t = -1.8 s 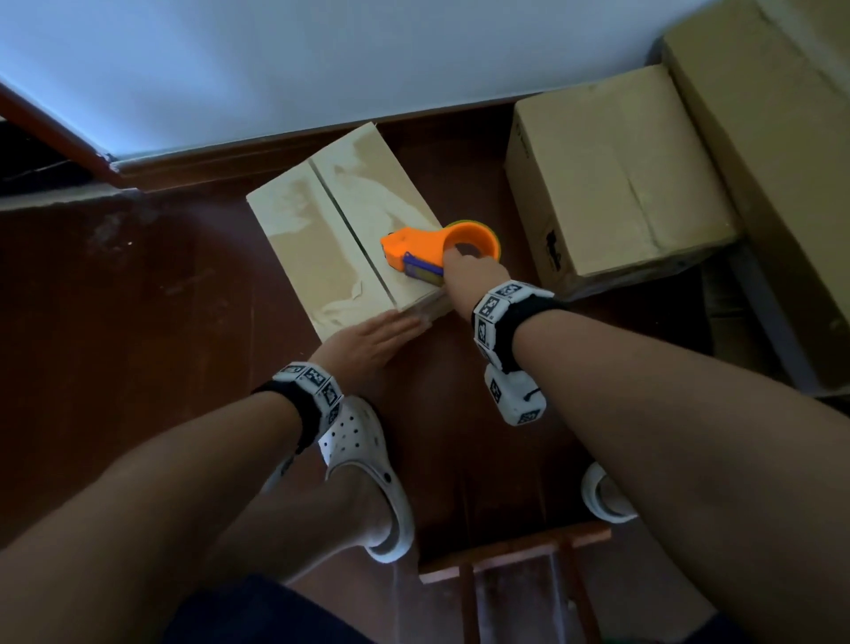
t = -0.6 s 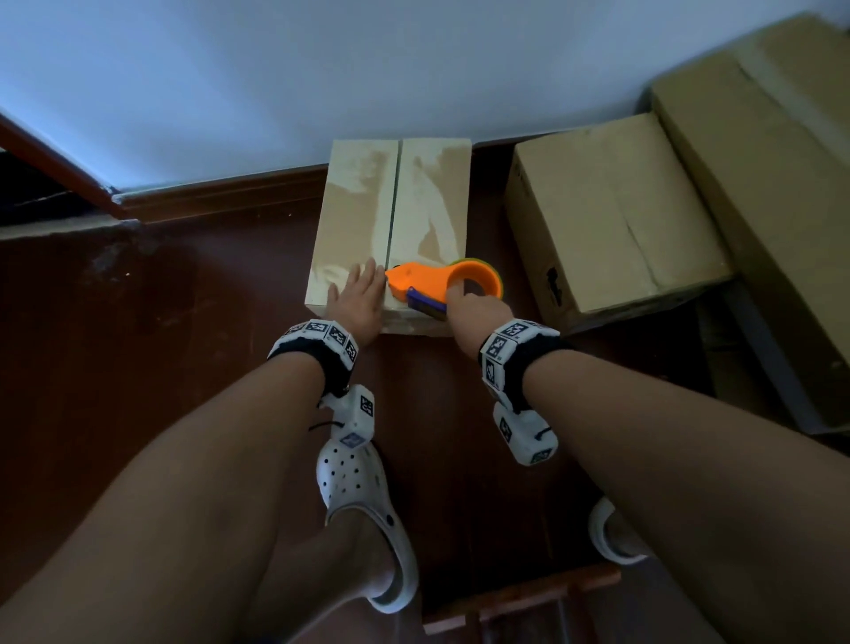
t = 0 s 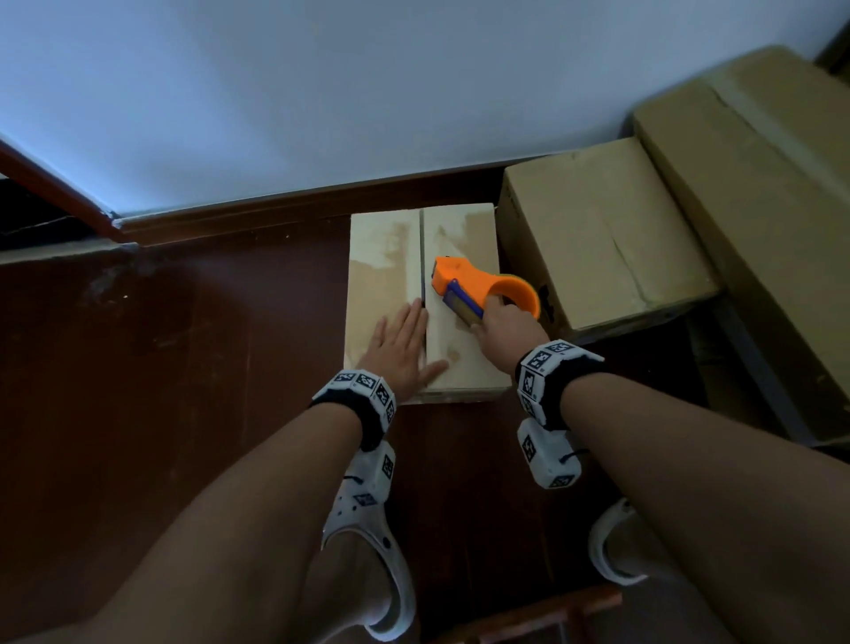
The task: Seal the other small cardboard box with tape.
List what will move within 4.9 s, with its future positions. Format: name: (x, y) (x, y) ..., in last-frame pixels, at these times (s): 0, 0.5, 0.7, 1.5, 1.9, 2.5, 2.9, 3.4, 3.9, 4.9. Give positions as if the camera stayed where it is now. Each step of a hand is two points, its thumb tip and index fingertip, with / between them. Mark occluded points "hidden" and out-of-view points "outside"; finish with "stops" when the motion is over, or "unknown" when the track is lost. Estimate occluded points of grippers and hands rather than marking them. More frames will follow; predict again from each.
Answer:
orange and blue tape dispenser: (479, 291) (480, 295) (477, 295) (442, 375) (455, 399) (464, 409) (470, 411) (462, 398) (466, 427) (422, 424)
left hand: (443, 358)/(425, 310) (397, 354)/(382, 318) (417, 338)/(409, 298) (392, 334)/(405, 332) (400, 361)/(412, 368) (403, 354)/(412, 365) (415, 363)/(417, 371) (369, 345)/(370, 348) (350, 393)/(345, 386) (333, 396)/(329, 399)
right hand: (477, 322)/(491, 312) (487, 325)/(492, 312) (485, 326)/(489, 311) (460, 397)/(470, 369) (446, 394)/(483, 393) (453, 399)/(494, 406) (456, 404)/(501, 415) (451, 395)/(506, 413) (456, 425)/(504, 430) (414, 421)/(454, 431)

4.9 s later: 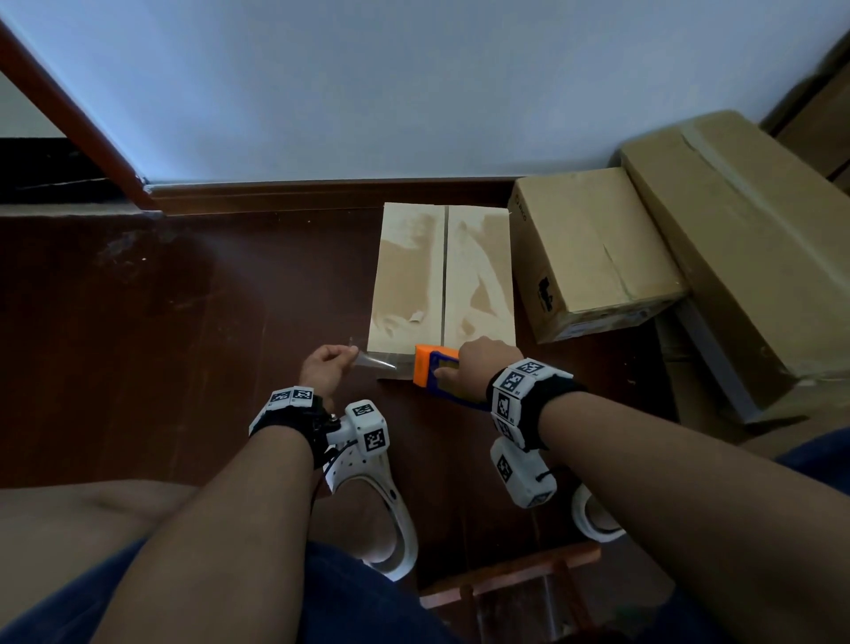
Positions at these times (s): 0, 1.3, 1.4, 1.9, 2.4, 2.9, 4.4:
small cardboard box with pale torn patches: (444, 284) (444, 284) (444, 284) (444, 284) (444, 278) (445, 265) (442, 266)
orange and blue tape dispenser: (446, 372) (444, 367) (444, 367) (443, 367) (445, 358) (446, 343) (500, 338)
left hand: (358, 353)/(355, 355) (359, 348)/(357, 349) (356, 346)/(350, 343) (387, 344)/(388, 345) (389, 351)/(393, 340) (397, 336)/(399, 325) (396, 337)/(398, 325)
right hand: (438, 369)/(474, 378) (434, 360)/(467, 367) (434, 362)/(468, 367) (434, 360)/(468, 366) (436, 352)/(471, 355) (438, 337)/(473, 342) (493, 334)/(527, 341)

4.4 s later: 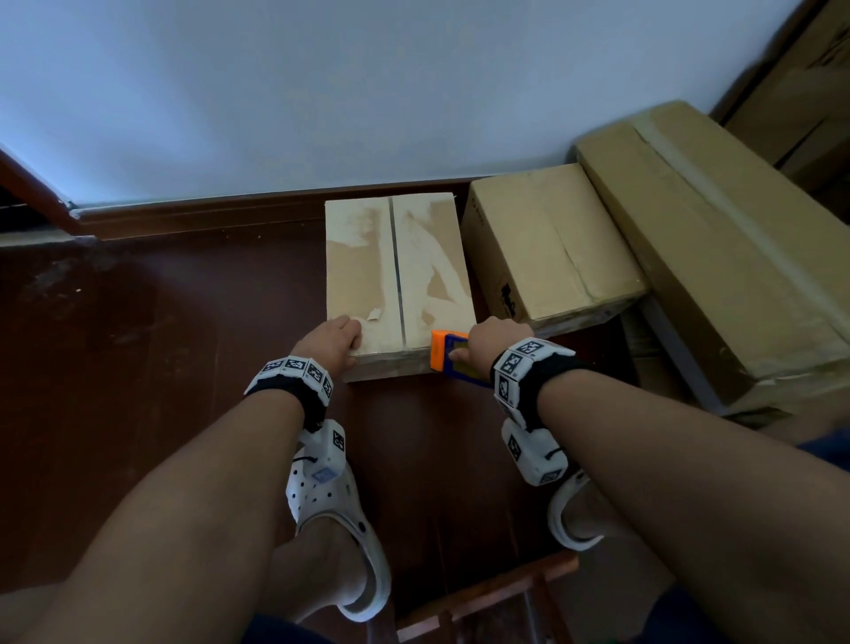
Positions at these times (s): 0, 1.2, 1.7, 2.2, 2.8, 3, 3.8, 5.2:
orange and blue tape dispenser: (460, 356) (468, 377) (462, 354) (446, 340) (443, 341) (442, 342) (444, 341) (449, 338)
left hand: (354, 360)/(355, 347) (350, 361)/(354, 346) (349, 361)/(352, 346) (352, 359)/(352, 345) (299, 348)/(302, 351) (317, 355)/(317, 362) (326, 355)/(330, 355) (340, 349)/(329, 340)
right hand: (452, 352)/(488, 357) (459, 374)/(501, 390) (455, 350)/(490, 360) (447, 330)/(462, 324) (440, 338)/(456, 327) (440, 343)/(459, 342) (450, 343)/(470, 344) (451, 335)/(467, 336)

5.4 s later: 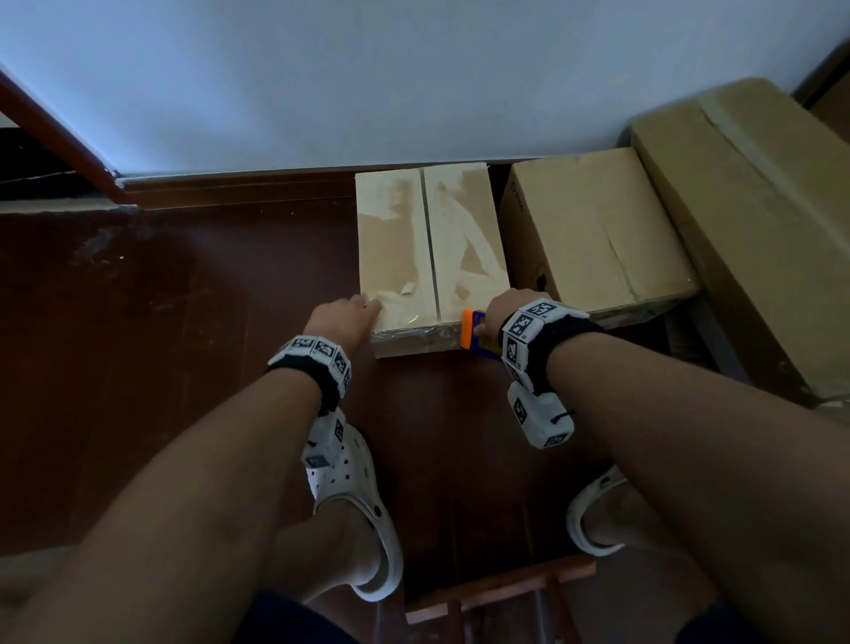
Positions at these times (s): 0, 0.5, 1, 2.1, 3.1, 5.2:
small cardboard box with pale torn patches: (432, 255) (432, 250) (415, 247) (424, 243) (404, 242) (404, 238)
orange and blue tape dispenser: (478, 333) (487, 330) (468, 332) (481, 326) (451, 327) (512, 320)
left hand: (363, 330)/(369, 309) (399, 334)/(427, 311) (365, 327)/(402, 296) (425, 314)/(417, 317) (392, 313)/(386, 312) (399, 319)/(408, 292)
right hand: (481, 337)/(505, 336) (484, 324)/(518, 334) (460, 326)/(499, 339) (474, 323)/(516, 337) (447, 336)/(486, 336) (514, 318)/(527, 332)

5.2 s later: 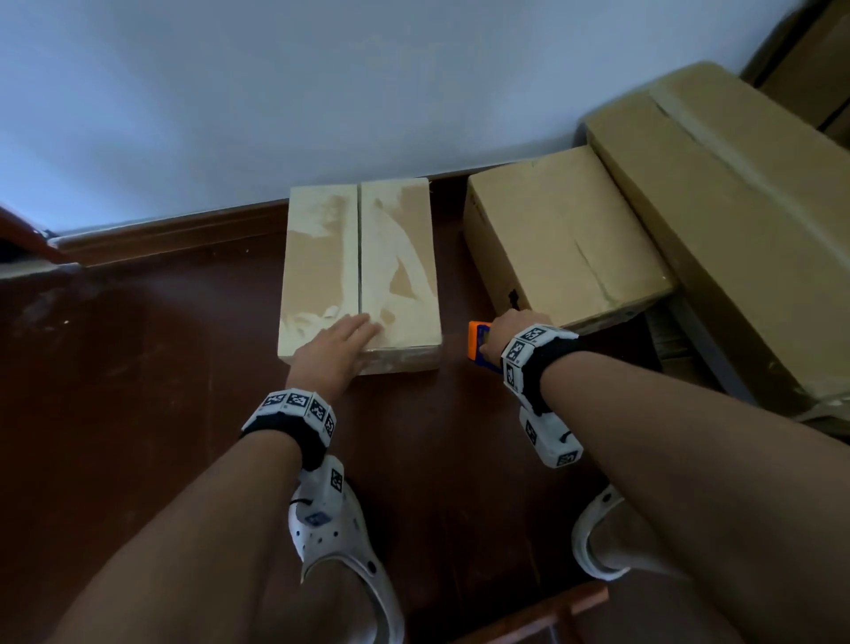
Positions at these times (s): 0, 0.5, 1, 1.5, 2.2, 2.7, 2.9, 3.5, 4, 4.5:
orange and blue tape dispenser: (486, 344) (507, 346) (522, 356) (523, 347) (523, 348) (519, 348) (515, 352) (531, 337) (538, 335) (510, 360)
left hand: (367, 357)/(373, 327) (367, 354)/(370, 329) (389, 362)/(378, 329) (439, 345)/(438, 305) (405, 327)/(396, 289) (312, 313)/(321, 325) (338, 341)/(360, 363) (333, 332)/(303, 326) (409, 332)/(427, 310) (427, 371)/(420, 318)
right hand: (488, 341)/(503, 355) (509, 355)/(528, 368) (525, 365)/(548, 380) (520, 357)/(553, 373) (520, 359)/(550, 370) (518, 358)/(547, 375) (515, 360)/(544, 378) (521, 348)/(553, 355) (530, 348)/(558, 354) (503, 373)/(530, 377)

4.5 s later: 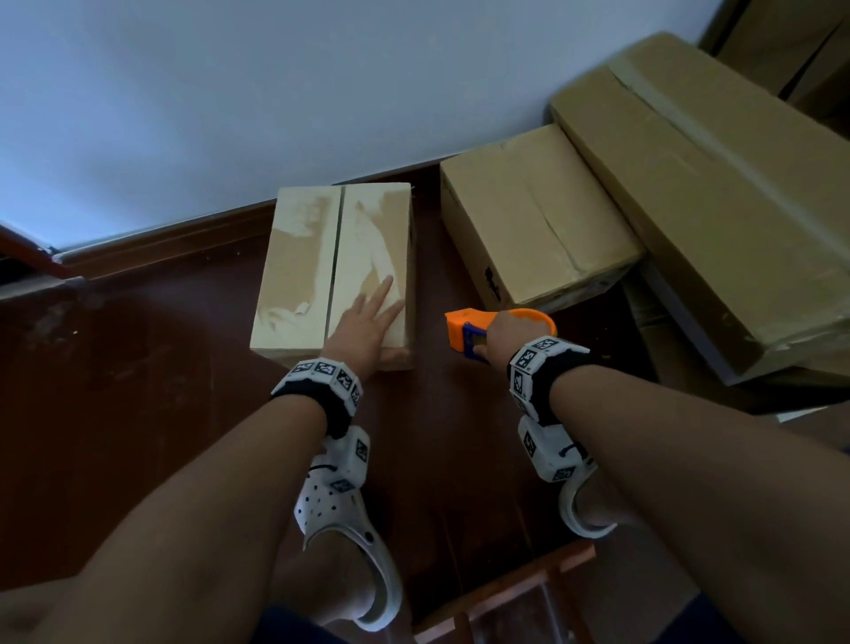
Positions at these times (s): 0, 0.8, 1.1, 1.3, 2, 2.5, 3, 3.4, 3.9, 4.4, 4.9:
orange and blue tape dispenser: (483, 333) (441, 323) (429, 321) (431, 328) (480, 327) (484, 334) (484, 337) (475, 337) (471, 305) (455, 298) (449, 301)
left hand: (407, 350)/(398, 302) (416, 347)/(396, 292) (417, 352)/(400, 295) (417, 357)/(400, 299) (417, 324)/(395, 286) (416, 367)/(423, 343) (406, 359)/(419, 341) (408, 355)/(431, 349) (376, 335)/(365, 299) (384, 347)/(375, 303) (379, 335)/(379, 306)
right hand: (479, 347)/(502, 348) (441, 333)/(465, 335) (431, 326)/(447, 334) (437, 328)/(455, 336) (477, 328)/(505, 344) (483, 338)/(513, 352) (484, 342)/(512, 357) (474, 343)/(503, 352) (469, 330)/(497, 306) (417, 329)/(437, 339) (405, 337)/(436, 330)

